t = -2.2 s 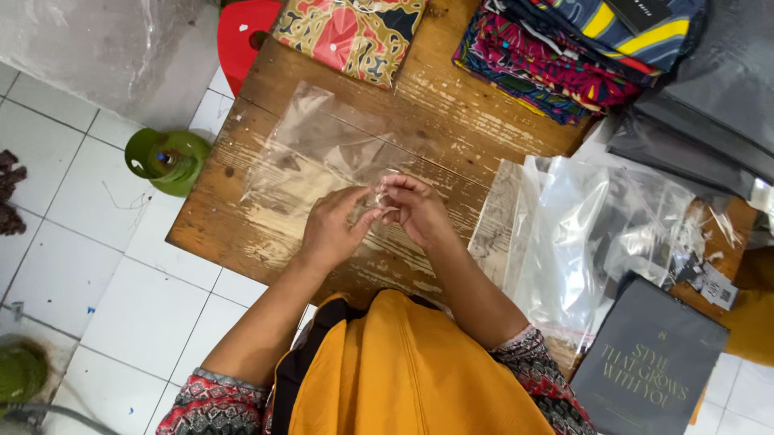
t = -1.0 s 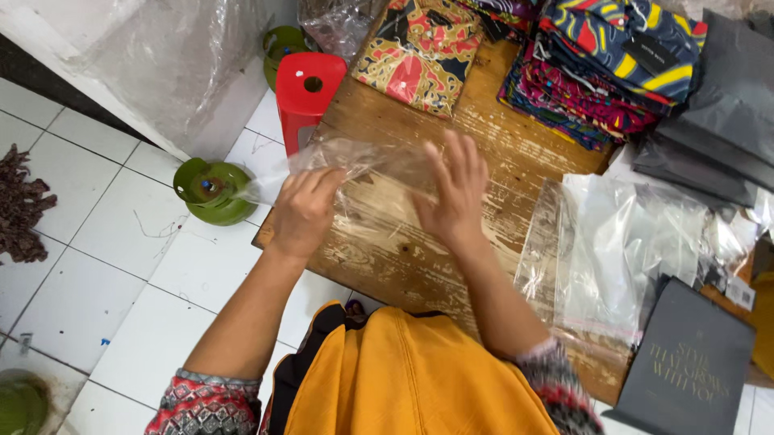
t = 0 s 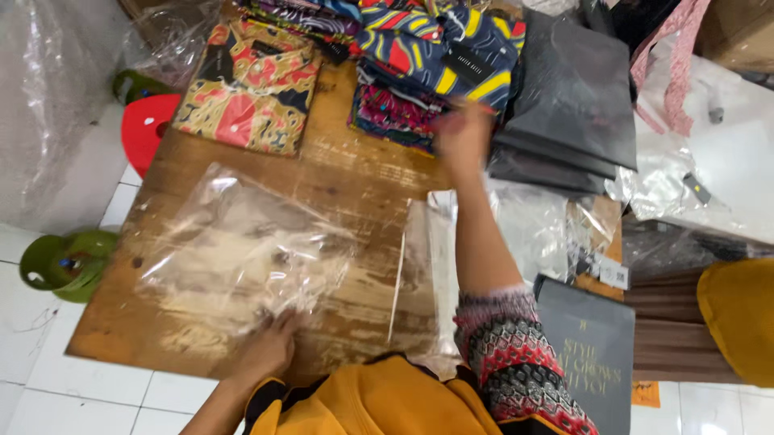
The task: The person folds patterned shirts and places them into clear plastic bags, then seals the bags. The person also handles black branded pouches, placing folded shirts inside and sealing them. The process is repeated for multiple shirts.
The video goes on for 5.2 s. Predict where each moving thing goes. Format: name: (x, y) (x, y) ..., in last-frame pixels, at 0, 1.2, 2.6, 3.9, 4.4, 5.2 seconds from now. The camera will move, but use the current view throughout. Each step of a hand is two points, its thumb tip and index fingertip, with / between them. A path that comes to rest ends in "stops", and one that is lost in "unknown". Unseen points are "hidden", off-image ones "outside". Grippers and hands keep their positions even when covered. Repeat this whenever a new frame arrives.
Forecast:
clear plastic bag: (248, 254) (248, 254) (248, 254) (248, 226) (247, 228) (311, 256)
navy shirt with red and yellow pattern: (441, 51) (433, 74) (379, 329) (332, 319) (265, 325) (290, 325)
left hand: (292, 339)/(300, 308) (393, 113)/(400, 118) (323, 316)/(323, 301) (286, 305)/(309, 282) (295, 302)/(281, 287) (275, 344)/(265, 323)
right hand: (448, 139)/(452, 120) (462, 90)/(475, 84) (436, 302)/(444, 272) (358, 279)/(344, 237) (323, 295)/(326, 251) (394, 308)/(388, 296)

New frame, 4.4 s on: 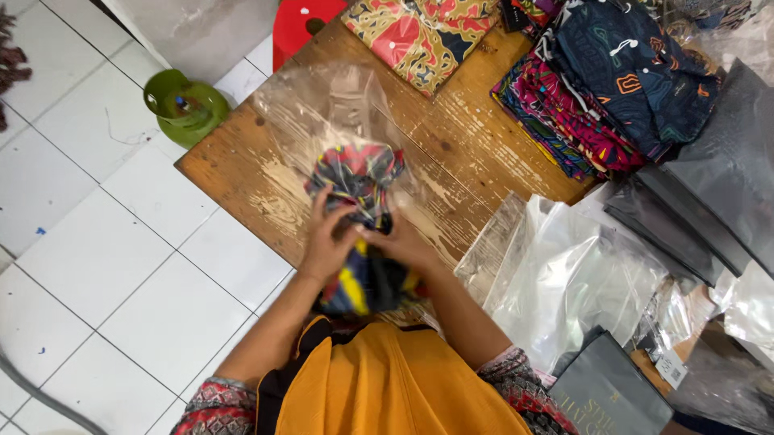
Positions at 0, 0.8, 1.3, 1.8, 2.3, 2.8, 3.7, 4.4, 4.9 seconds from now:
clear plastic bag: (339, 145) (372, 201) (373, 241) (395, 241) (391, 279) (367, 238) (374, 247) (380, 217) (411, 217)
navy shirt with red and yellow pattern: (363, 230) (363, 265) (372, 246) (392, 267) (385, 302) (364, 265) (374, 250) (380, 218) (412, 224)
left hand: (355, 231)/(351, 211) (312, 259)/(310, 237) (311, 320)/(313, 305) (253, 240)/(284, 244) (239, 288)/(259, 262) (232, 214)/(239, 191) (323, 267)/(314, 259) (338, 295)/(333, 299) (363, 292)/(352, 272)
right hand: (376, 238)/(395, 201) (423, 284)/(420, 270) (432, 325)/(431, 313) (517, 258)/(502, 253) (524, 280)/(514, 272) (512, 280)/(500, 277) (435, 253)/(446, 229) (454, 273)/(459, 267) (484, 236)/(487, 220)

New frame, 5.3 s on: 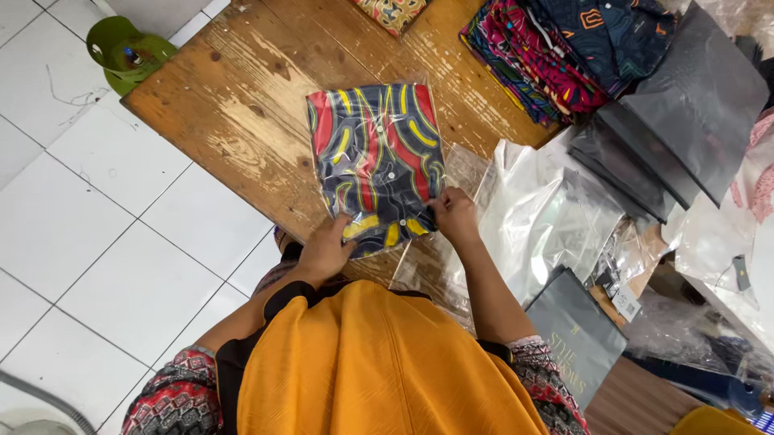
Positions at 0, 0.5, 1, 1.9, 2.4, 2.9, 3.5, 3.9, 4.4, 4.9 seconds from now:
clear plastic bag: (377, 163) (378, 153) (398, 153) (367, 133) (369, 129) (373, 129) (366, 130) (368, 130) (359, 144) (353, 134)
navy shirt with red and yellow pattern: (377, 166) (378, 153) (398, 150) (367, 131) (369, 129) (373, 127) (366, 130) (368, 130) (359, 143) (353, 134)
left hand: (351, 238)/(344, 217) (317, 223)/(314, 218) (258, 91)/(254, 92) (322, 218)/(320, 221) (332, 233)/(332, 236) (340, 233)/(345, 231) (333, 233)/(338, 236) (333, 232)/(338, 237) (334, 229)/(332, 214) (345, 211)/(361, 193)
right hand: (433, 199)/(441, 199) (441, 218)/(440, 212) (546, 106)/(539, 112) (381, 214)/(375, 207) (352, 190)/(355, 168) (346, 235)/(346, 228) (344, 240)/(348, 236) (339, 235)/(340, 230) (415, 229)/(408, 216) (408, 229)/(413, 218)

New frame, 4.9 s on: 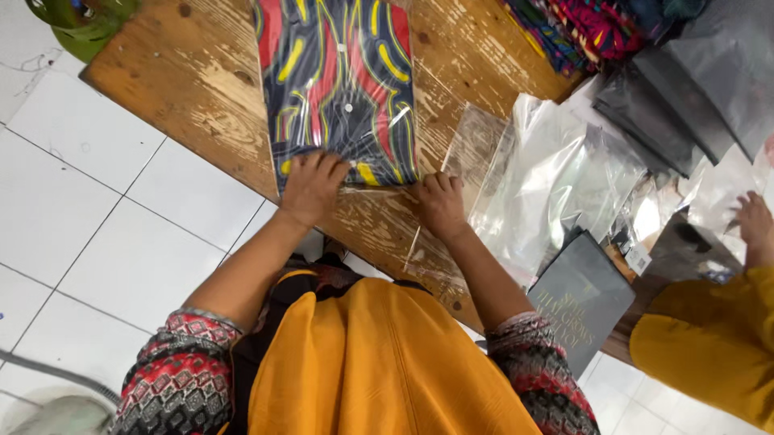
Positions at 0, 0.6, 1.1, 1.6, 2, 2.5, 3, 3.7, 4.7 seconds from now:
clear plastic bag: (339, 87) (342, 83) (337, 82) (339, 90) (338, 93) (343, 87) (361, 91) (400, 104) (394, 104)
navy shirt with red and yellow pattern: (339, 87) (342, 83) (337, 82) (339, 90) (338, 93) (343, 87) (361, 91) (400, 104) (394, 104)
left hand: (335, 182)/(352, 160) (384, 184)/(396, 162) (402, 153)/(415, 133) (403, 139)/(408, 125) (401, 135)/(406, 122) (402, 129)/(405, 115) (418, 183)/(425, 164) (402, 140)/(405, 135) (387, 140)/(381, 143)
right hand: (406, 200)/(412, 188) (420, 205)/(428, 194) (416, 178)/(423, 173) (440, 184)/(437, 180) (430, 177)/(434, 174) (432, 191)/(435, 186) (431, 191)/(436, 180) (417, 139)/(421, 129) (400, 144)/(403, 136)

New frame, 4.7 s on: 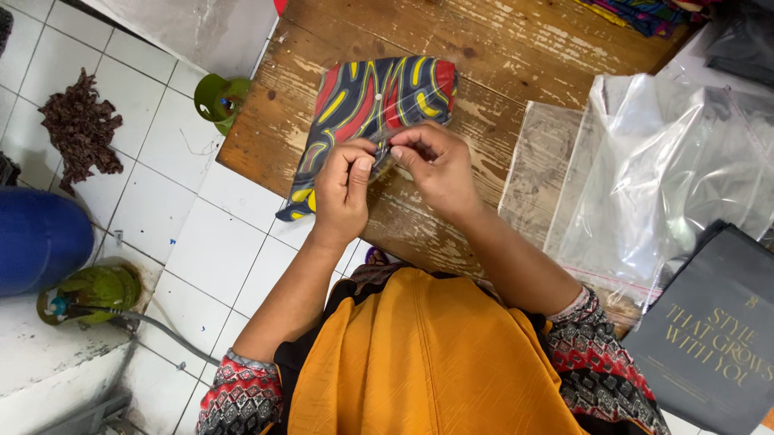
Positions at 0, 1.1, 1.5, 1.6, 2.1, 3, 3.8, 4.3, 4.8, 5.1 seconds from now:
clear plastic bag: (369, 121) (396, 129) (412, 125) (412, 118) (410, 124) (427, 139) (421, 141) (419, 147) (419, 146) (429, 159)
navy shirt with red and yellow pattern: (369, 121) (396, 129) (412, 125) (412, 118) (410, 124) (427, 139) (421, 141) (419, 147) (419, 146) (429, 159)
left hand: (365, 156)/(366, 160) (445, 154)/(460, 151) (442, 159)/(455, 157) (438, 160)/(448, 158) (449, 189)/(453, 172) (484, 216)/(489, 200) (450, 216)/(450, 211) (442, 223)/(434, 211) (442, 207)/(433, 210) (467, 229)/(460, 225)
right hand: (393, 153)/(394, 144) (485, 185)/(485, 182) (448, 202)/(444, 193) (441, 207)/(441, 194) (435, 208)/(438, 198) (499, 215)/(491, 215) (465, 206)/(463, 191) (464, 193)/(463, 185) (458, 193)/(457, 186) (473, 203)/(470, 186)

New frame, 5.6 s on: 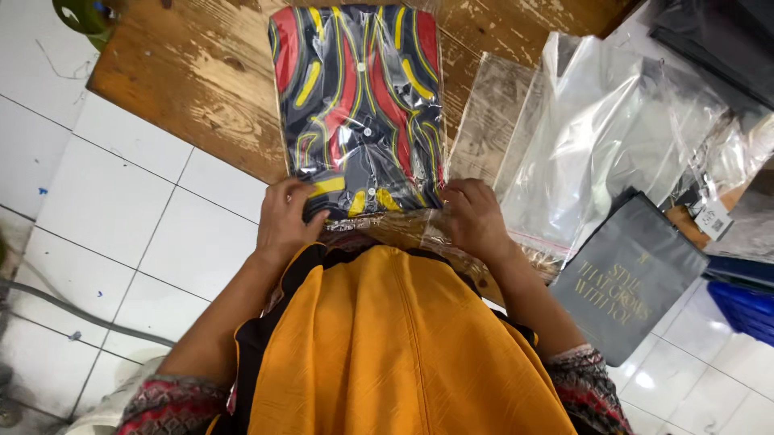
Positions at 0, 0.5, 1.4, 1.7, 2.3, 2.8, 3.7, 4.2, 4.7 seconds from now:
clear plastic bag: (360, 115) (362, 106) (327, 92) outside (323, 38) (331, 49) (334, 69) stops
navy shirt with red and yellow pattern: (360, 112) (362, 106) (327, 92) outside (321, 34) (330, 46) (334, 69) stops
left hand: (324, 212)/(312, 184) (308, 215)/(303, 186) (30, 4)/outside outside (292, 177)/(292, 165) (315, 189)/(307, 172) (300, 184)/(303, 182) (297, 166)/(299, 162) (349, 195)/(346, 171)
right hand: (440, 215)/(440, 196) (462, 172)/(461, 168) outside outside (428, 144)/(422, 134) (427, 147)/(424, 142) (432, 148)/(429, 146) (428, 134)/(431, 134) (429, 164)/(432, 159)

